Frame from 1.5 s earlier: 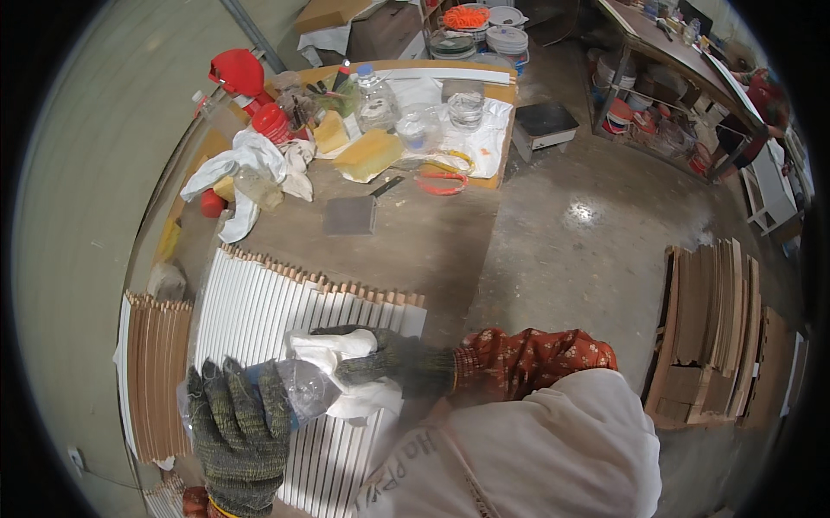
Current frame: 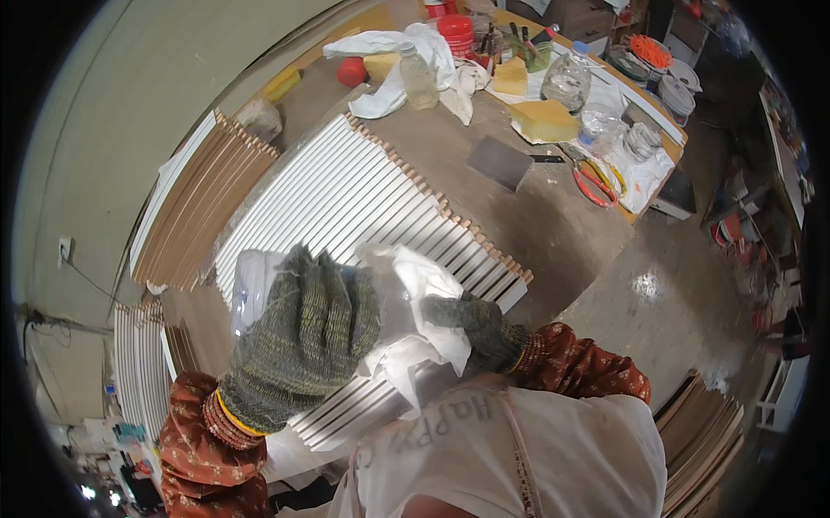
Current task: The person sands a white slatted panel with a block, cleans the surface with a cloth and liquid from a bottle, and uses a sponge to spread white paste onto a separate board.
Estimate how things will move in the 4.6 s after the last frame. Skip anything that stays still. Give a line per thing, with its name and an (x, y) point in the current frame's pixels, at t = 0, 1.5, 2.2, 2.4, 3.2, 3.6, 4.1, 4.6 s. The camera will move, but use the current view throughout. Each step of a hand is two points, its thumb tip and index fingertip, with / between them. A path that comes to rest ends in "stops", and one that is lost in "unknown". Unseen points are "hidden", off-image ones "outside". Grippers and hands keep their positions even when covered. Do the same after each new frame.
clear plastic bottle with blue label: (324, 298) (387, 134) (305, 325) (298, 340) (317, 305) (301, 289) (295, 283) (289, 291)
white wiping cloth: (418, 315) (405, 83) (322, 208) (373, 214) (374, 269) (383, 259) (385, 259) (387, 249)
left hand: (336, 308)/(355, 268) (292, 362)/(274, 325) (360, 370)/(301, 315) (350, 384)/(275, 330) (274, 324)/(278, 267) (255, 306)/(267, 249) (242, 306)/(255, 245) (240, 314)/(248, 257)
right hand: (428, 323)/(400, 291) (403, 116)/(378, 91) (337, 197)/(322, 173) (389, 175)/(370, 172) (386, 223)/(351, 245) (400, 229)/(374, 230) (406, 241)/(381, 228) (414, 252)/(386, 216)

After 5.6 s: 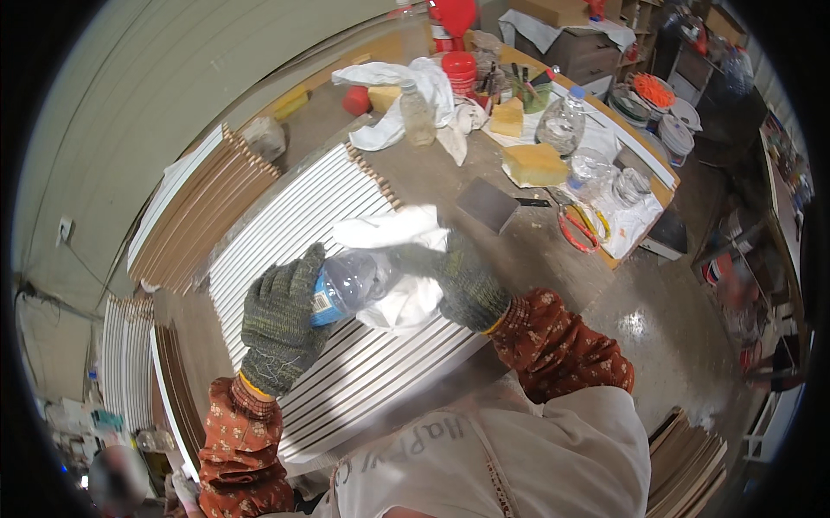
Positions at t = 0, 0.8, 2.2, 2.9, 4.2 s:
clear plastic bottle with blue label: (348, 284) (498, 132) (485, 126) stops
white wiping cloth: (402, 259) (493, 82) (414, 260) (355, 373) (350, 364)
left hand: (328, 311)/(316, 245) (243, 434)/(217, 423) (310, 428)/(288, 416) (323, 432)/(290, 423) (378, 377)/(355, 370)
right hand: (396, 269)/(376, 248) (491, 75)/(479, 56) (431, 300)/(424, 256) (448, 360)/(397, 315) (424, 377)/(379, 315)

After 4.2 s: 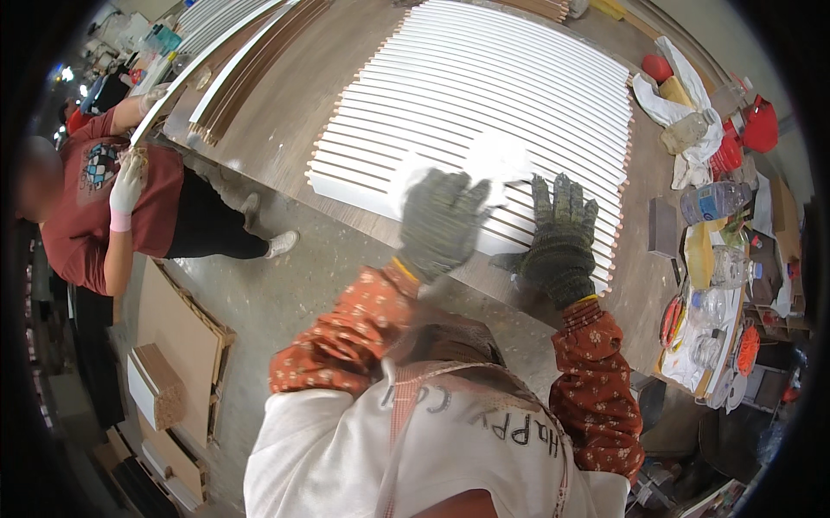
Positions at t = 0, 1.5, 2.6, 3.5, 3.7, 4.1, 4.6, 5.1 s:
white wiping cloth: (477, 175) (331, 79) (352, 77) (351, 75) (354, 73) (360, 77) (361, 89) (463, 113)
left hand: (479, 210)/(475, 182) (329, 97)/(325, 92) (358, 112)/(334, 82) (341, 108)/(339, 83) (349, 108)/(342, 82) (341, 107)/(343, 82) (328, 111)/(337, 92) (423, 122)/(440, 112)
right hand: (500, 255)/(539, 177) (506, 256)/(546, 185) (506, 261)/(548, 187) (497, 260)/(541, 181) (497, 258)/(541, 182) (508, 260)/(545, 187) (528, 261)/(548, 191) (516, 258)/(546, 200)

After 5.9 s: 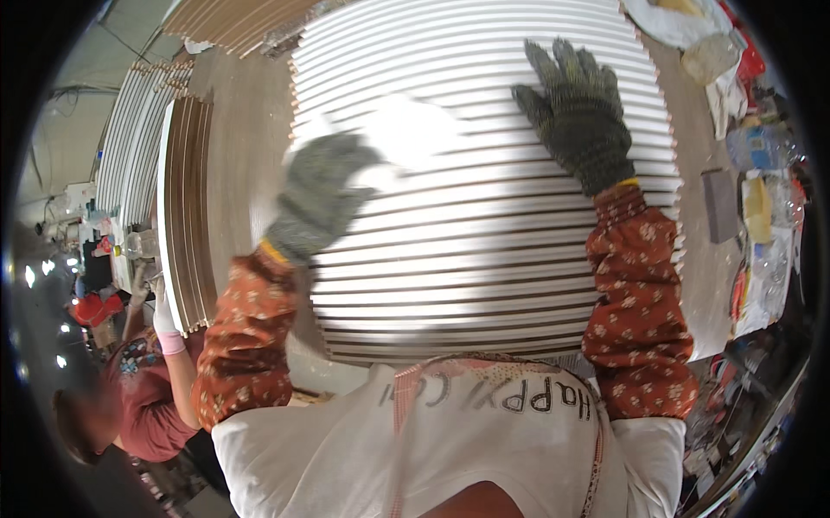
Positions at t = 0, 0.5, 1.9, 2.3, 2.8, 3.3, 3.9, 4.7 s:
white wiping cloth: (396, 136) (482, 115) (280, 38) (274, 85) (336, 30) outside outside (450, 129)
left hand: (377, 187)/(369, 157) (463, 174)/(468, 129) (300, 59)/(292, 50) (276, 93)/(272, 94) (343, 52)/(345, 43) (388, 0)/outside outside (446, 113)/(463, 78)
right hand: (520, 89)/(533, 44) (514, 90)/(526, 42) (508, 86)/(530, 47) (506, 93)/(526, 49) (508, 100)/(525, 50) (507, 101)/(524, 52) (508, 100)/(524, 52) (470, 152)/(467, 74)

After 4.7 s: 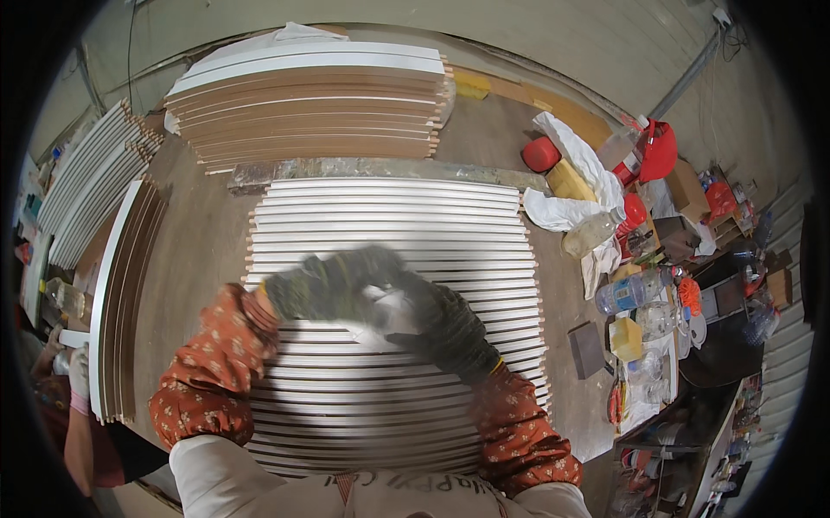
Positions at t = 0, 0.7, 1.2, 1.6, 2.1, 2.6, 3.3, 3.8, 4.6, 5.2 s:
white wiping cloth: (383, 319) (358, 188) (377, 170) (563, 198) (529, 205) (442, 233) (547, 262) (391, 289) (512, 372) (413, 306)
left hand: (384, 309)/(400, 283) (336, 209)/(328, 181) (334, 208)/(327, 180) (339, 207)/(332, 181) (328, 208)/(324, 179) (324, 208)/(320, 179) (329, 207)/(326, 178) (344, 303)/(352, 259) (326, 298)/(329, 254) (339, 279)/(337, 233)
right hand: (392, 336)/(402, 277) (385, 209)/(353, 187) (408, 197)/(383, 168) (561, 196)/(563, 181) (536, 235)/(528, 207) (478, 264)/(449, 238) (558, 292)/(547, 263) (410, 324)/(395, 301) (511, 408)/(523, 381) (394, 342)/(408, 297)

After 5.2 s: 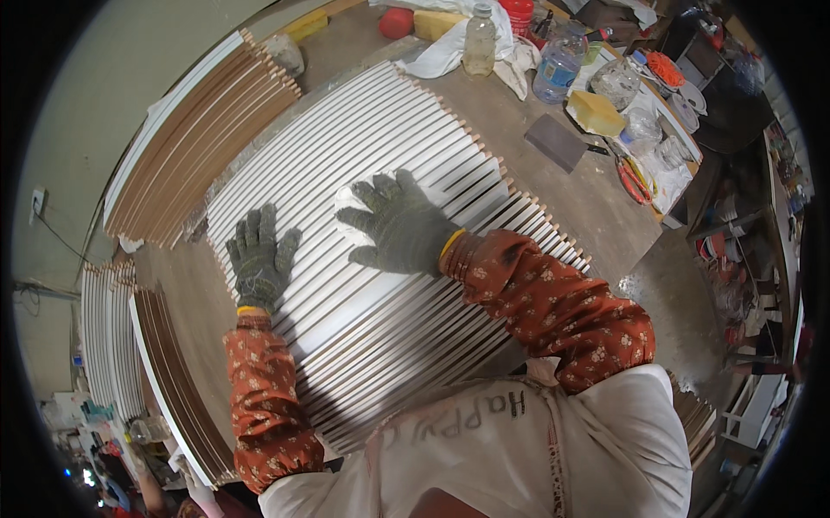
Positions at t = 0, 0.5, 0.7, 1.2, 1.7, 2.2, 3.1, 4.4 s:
white wiping cloth: (353, 211) (357, 208) (358, 213) (391, 291) (370, 273) (421, 296) (406, 285) (393, 198)
left hand: (294, 238)/(268, 208) (304, 246)/(281, 214) (317, 261)/(294, 229) (317, 267)/(295, 233) (317, 269)/(301, 243) (337, 306)/(313, 274) (340, 307)/(312, 274) (366, 363)/(338, 343)
right hand: (357, 251)/(347, 208) (353, 248)/(347, 208) (351, 242)/(347, 207) (404, 343)/(376, 317) (377, 305)/(354, 279) (437, 350)/(418, 337) (437, 330)/(405, 312) (384, 159)/(392, 92)

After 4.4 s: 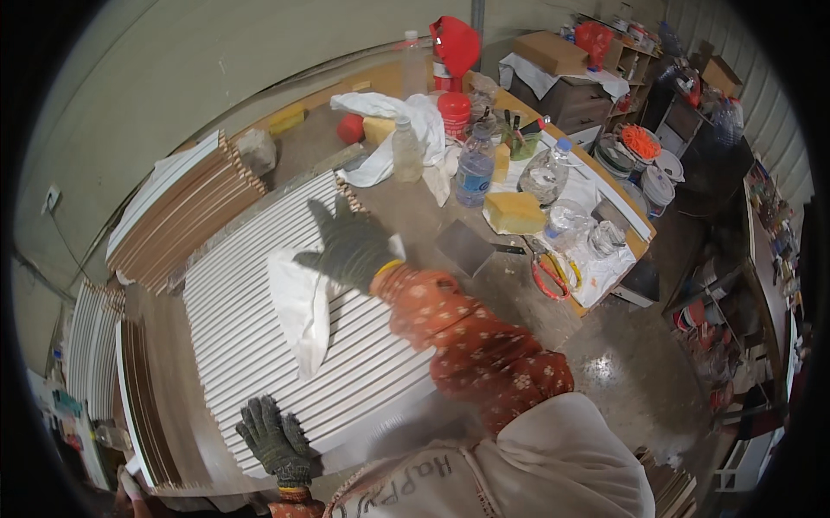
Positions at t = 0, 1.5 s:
right hand: (297, 268)/(312, 211) (455, 157)/(452, 145)

